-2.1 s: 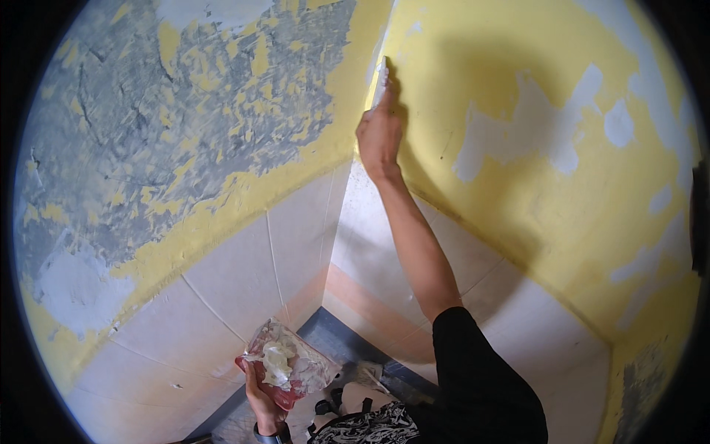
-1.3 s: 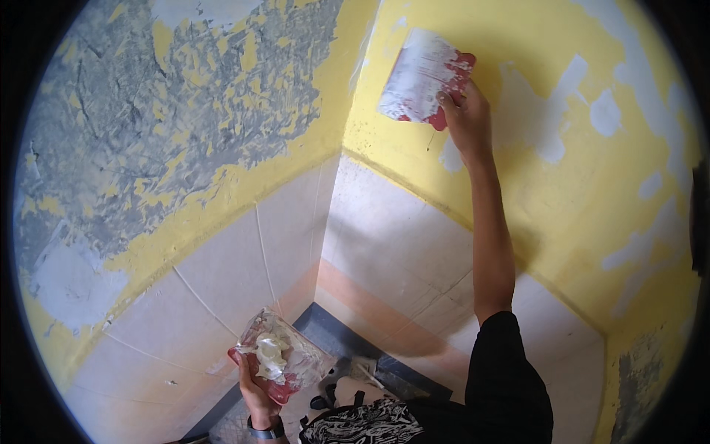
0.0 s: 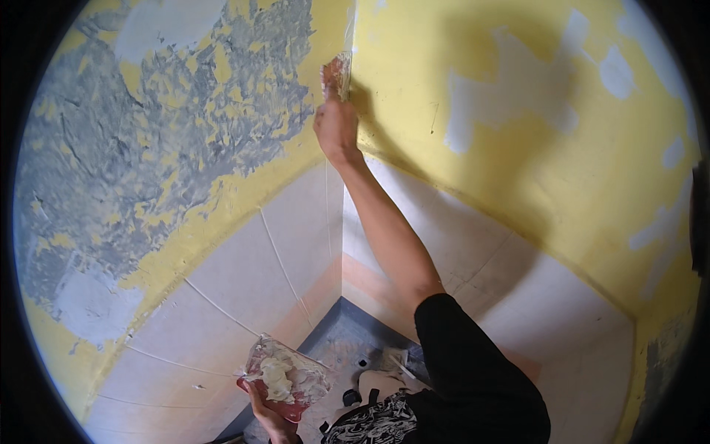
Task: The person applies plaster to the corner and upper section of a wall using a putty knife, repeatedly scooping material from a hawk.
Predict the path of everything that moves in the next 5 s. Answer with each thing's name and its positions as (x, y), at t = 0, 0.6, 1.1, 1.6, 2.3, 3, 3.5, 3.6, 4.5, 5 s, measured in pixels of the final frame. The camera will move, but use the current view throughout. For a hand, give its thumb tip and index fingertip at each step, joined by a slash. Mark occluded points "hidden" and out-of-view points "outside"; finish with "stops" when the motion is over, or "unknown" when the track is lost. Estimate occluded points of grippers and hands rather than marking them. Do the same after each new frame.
red plaster-smeared scraper: (337, 78) (373, 239) (365, 336) (407, 86) (371, 82) (384, 80) (376, 81) (378, 71) (362, 292) (344, 353)
red scraper with plaster mound: (283, 377) (288, 360) (294, 357) (274, 358) (283, 361) (283, 368) (278, 367) (277, 367) (282, 359) (274, 361)
left hand: (242, 387)/(257, 369) (239, 366)/(255, 345) (242, 363)/(263, 340) (228, 370)/(241, 348) (240, 368)/(257, 349) (241, 372)/(257, 354) (238, 371)/(254, 353) (238, 371)/(254, 353) (237, 369)/(251, 350) (238, 365)/(260, 343)
right hand: (315, 110)/(317, 99) (402, 264)/(395, 242) (399, 353)/(385, 341) (449, 127)/(435, 104) (396, 96)/(374, 83) (392, 109)/(388, 94) (387, 107)/(376, 90) (386, 96)/(377, 80) (387, 314)/(382, 290) (374, 360)/(348, 354)

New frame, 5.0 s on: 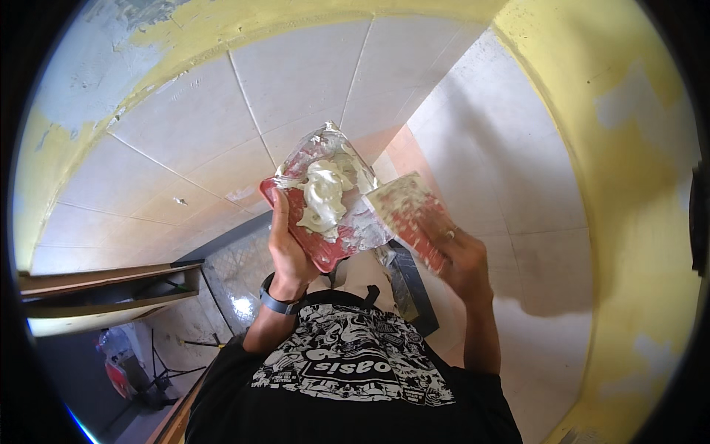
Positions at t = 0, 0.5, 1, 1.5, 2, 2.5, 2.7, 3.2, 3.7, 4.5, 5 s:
red plaster-smeared scraper: (413, 220) (434, 201) (432, 231) outside outside outside outside (489, 115) (435, 190) (402, 217) (405, 216)
red scraper with plaster mound: (327, 198) (330, 231) (335, 201) (340, 202) (331, 208) (327, 209) (328, 208) (332, 196) (327, 198) (339, 237) (342, 223)
left hand: (274, 190)/(314, 167) (281, 181)/(315, 175) (292, 171)/(324, 174) (294, 180)/(327, 171) (287, 191)/(316, 181) (282, 193)/(311, 182) (284, 195)/(313, 183) (272, 191)/(298, 175) (268, 189)/(299, 170) (308, 189)/(342, 192) (307, 183)/(340, 183)
right hand: (440, 243)/(422, 223) (465, 184)/(462, 141) (450, 213)/(434, 184) (614, 43)/(604, 9) (557, 26)/(543, 6) (552, 25)/(545, 9) (535, 19)/(528, 3) (520, 142)/(512, 117) (458, 214)/(454, 194) (426, 199)/(418, 162) (427, 197)/(412, 172)

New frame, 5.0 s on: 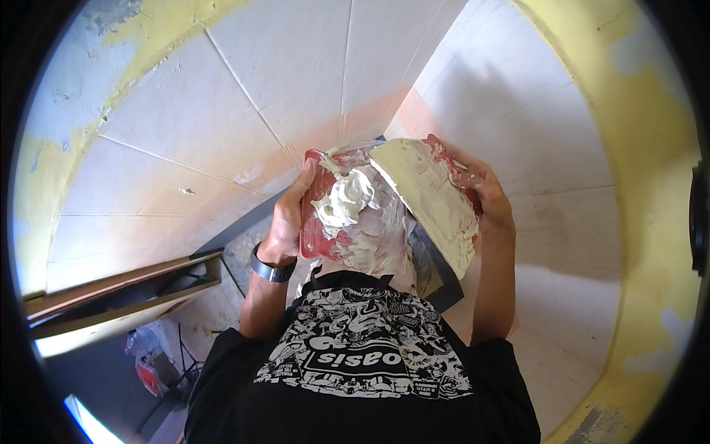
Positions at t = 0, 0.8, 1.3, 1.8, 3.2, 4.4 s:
red plaster-smeared scraper: (429, 198) (524, 0) outside outside (446, 176) (495, 138)
red scraper with plaster mound: (353, 206) (322, 202) (321, 202) (309, 205) (352, 181) (353, 187)
left hand: (310, 158)/(351, 158) (269, 192)/(293, 174) (266, 199)/(286, 180) (257, 206)/(267, 185) (281, 189)/(305, 164) (305, 166)/(339, 158)
right hand: (456, 175)/(438, 145) (515, 22)/(535, 5) outside outside (470, 193)/(461, 172) (529, 130)/(516, 92)

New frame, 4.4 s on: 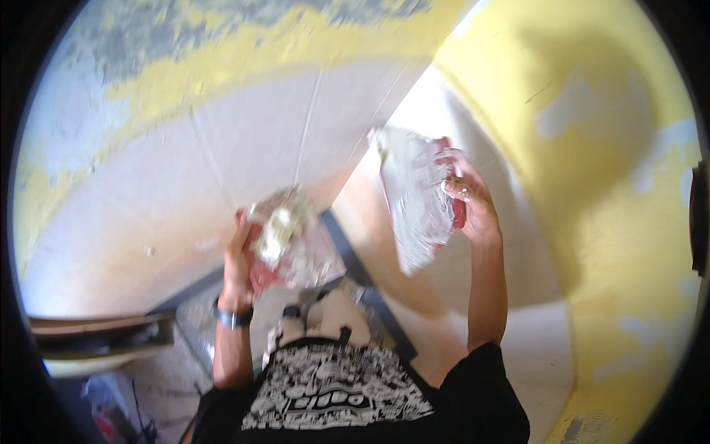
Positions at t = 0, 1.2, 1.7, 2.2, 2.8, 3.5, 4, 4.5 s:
red plaster-smeared scraper: (418, 194) (485, 29) (480, 20) (452, 81) (375, 251) (368, 245) (535, 78) (502, 24)
red scraper with plaster mound: (288, 240) (288, 246) (287, 247) (286, 240) (294, 242) (304, 233) (316, 231) (313, 234)
left hand: (247, 217)/(278, 213) (247, 239)/(270, 226) (244, 239)/(268, 227) (240, 235)/(261, 219) (248, 230)/(283, 214) (263, 215)/(295, 203) (261, 215)/(294, 202) (263, 223)/(294, 210)
right hand: (449, 184)/(440, 151) (490, 55)/(483, 45) (483, 50)/(480, 40) (492, 110)/(478, 87) (404, 241)/(412, 201) (396, 232)/(391, 201) (557, 108)/(562, 86) (517, 49)/(502, 34)

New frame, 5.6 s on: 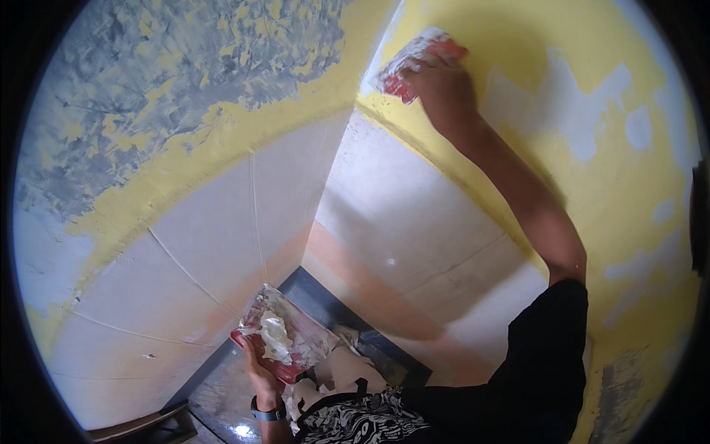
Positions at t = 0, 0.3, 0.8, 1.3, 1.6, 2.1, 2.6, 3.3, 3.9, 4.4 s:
red plaster-smeared scraper: (417, 61) (398, 94) (362, 70) (370, 63) (327, 153) (395, 276) (356, 286) (409, 137) (392, 59) (357, 44)
red scraper with plaster mound: (282, 334) (277, 329) (264, 341) (258, 339) (254, 336) (272, 309) (292, 338) (280, 308) (280, 309) (269, 316)
left hand: (239, 340)/(256, 321) (234, 337)/(250, 316) (224, 352)/(235, 329) (218, 350)/(228, 327) (213, 349)/(223, 326) (221, 317)/(237, 299) (240, 314)/(266, 302) (242, 307)/(262, 289) (241, 313)/(257, 295) (233, 321)/(246, 302)
right hand: (421, 86)/(412, 74) (403, 101)/(416, 75) (341, 99)/(353, 69) (347, 99)/(365, 64) (342, 188)/(343, 157) (388, 285)/(379, 273) (366, 263)/(346, 231) (440, 152)/(443, 131) (402, 65)/(412, 49) (344, 69)/(355, 41)

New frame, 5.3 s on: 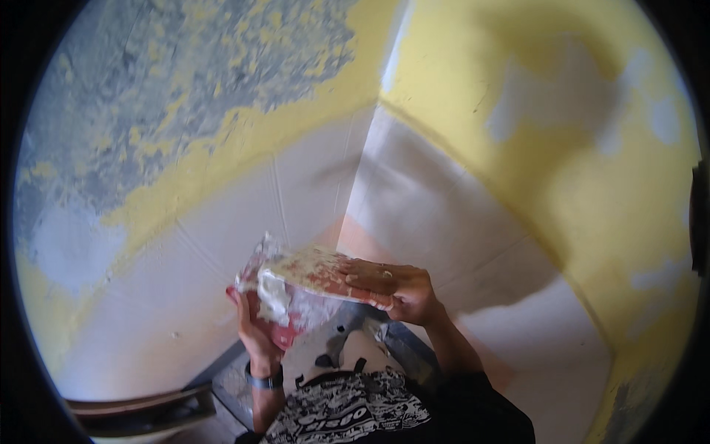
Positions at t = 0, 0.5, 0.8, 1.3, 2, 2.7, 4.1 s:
red plaster-smeared scraper: (328, 275) (367, 266) (374, 302) (478, 52) outside (392, 17) (407, 208)
red scraper with plaster mound: (280, 297) (291, 305) (294, 300) (299, 299) (300, 304) (289, 307) (303, 299)
left hand: (237, 294)/(255, 275) (238, 289)/(264, 274) (259, 287)/(281, 287) (260, 294)/(282, 280) (263, 300)/(283, 286) (249, 309)/(265, 292) (267, 289)/(286, 278)
right hand: (379, 279)/(358, 270) (393, 238)/(382, 208) (380, 280)/(353, 258) (502, 66)/(511, 49) outside (408, 41)/(409, 24) (432, 195)/(420, 164)

